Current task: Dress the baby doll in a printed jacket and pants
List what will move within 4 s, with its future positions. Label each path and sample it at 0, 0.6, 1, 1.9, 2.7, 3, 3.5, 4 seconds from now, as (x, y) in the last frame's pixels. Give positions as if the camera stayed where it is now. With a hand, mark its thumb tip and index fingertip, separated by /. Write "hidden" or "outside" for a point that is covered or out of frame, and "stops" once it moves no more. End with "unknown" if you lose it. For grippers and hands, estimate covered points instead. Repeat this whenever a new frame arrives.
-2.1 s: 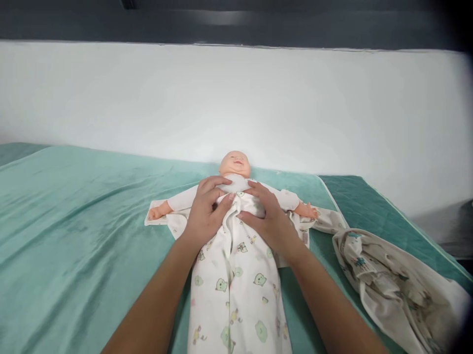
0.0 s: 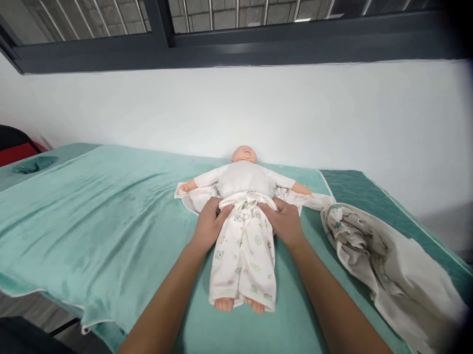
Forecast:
white pants with green animal print: (244, 251) (246, 260) (245, 269) (243, 251) (235, 305) outside hidden hidden
left hand: (230, 205)/(226, 210) (225, 236)/(219, 243) (218, 235)/(220, 237) (231, 256)/(225, 248) (219, 294)/(207, 304) outside/(189, 345) unknown
right hand: (259, 203)/(277, 216) (259, 211)/(272, 221) (257, 246)/(275, 254) (257, 235)/(263, 238) (251, 317)/(261, 304) outside unknown

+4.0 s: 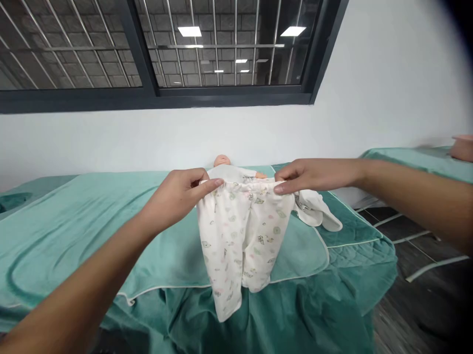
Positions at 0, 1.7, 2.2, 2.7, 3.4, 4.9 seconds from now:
baby doll: (225, 174) (225, 174) (225, 174) (225, 174) (225, 183) (154, 186)
white pants with green animal print: (241, 234) (216, 233) (209, 221) (196, 215) hidden (187, 221)
left hand: (220, 181)/(202, 196) (213, 212)/(212, 211) (210, 214)/(205, 204) (197, 206)/(189, 195) unknown

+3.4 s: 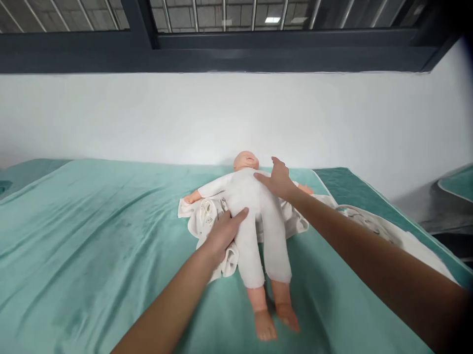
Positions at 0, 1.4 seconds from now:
baby doll: (253, 202) (143, 198)
right hand: (255, 175)/(270, 158) (202, 173)/(209, 181)

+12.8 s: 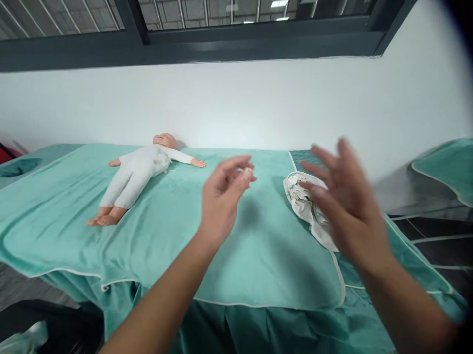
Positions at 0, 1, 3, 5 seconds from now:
white jacket with teal print: (314, 214) (290, 207) (285, 207) (213, 223)
white pants with teal print: (299, 195) (257, 181) hidden (350, 224)
left hand: (237, 177)/(240, 168) (258, 194)/(253, 181) (253, 187)/(251, 194) (180, 175)/(177, 178)

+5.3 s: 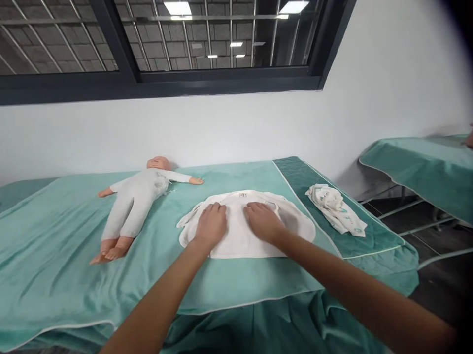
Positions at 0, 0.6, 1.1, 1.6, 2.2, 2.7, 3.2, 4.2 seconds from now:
white jacket with teal print: (242, 224) (242, 223) (237, 211) (237, 207) (237, 206) (239, 205) (239, 207) (243, 207)
left hand: (220, 214)/(224, 210) (226, 205)/(221, 195) (222, 195)/(216, 186) (225, 192)/(217, 184) (225, 201)/(216, 194) (234, 199)/(232, 191) (235, 189)/(229, 182) (233, 197)/(228, 190)
right hand: (254, 213)/(248, 210) (250, 206)/(255, 193) (246, 194)/(250, 183) (246, 189)/(251, 180) (245, 200)/(249, 190) (246, 205)/(249, 194) (247, 205)/(248, 194) (282, 196)/(283, 193)

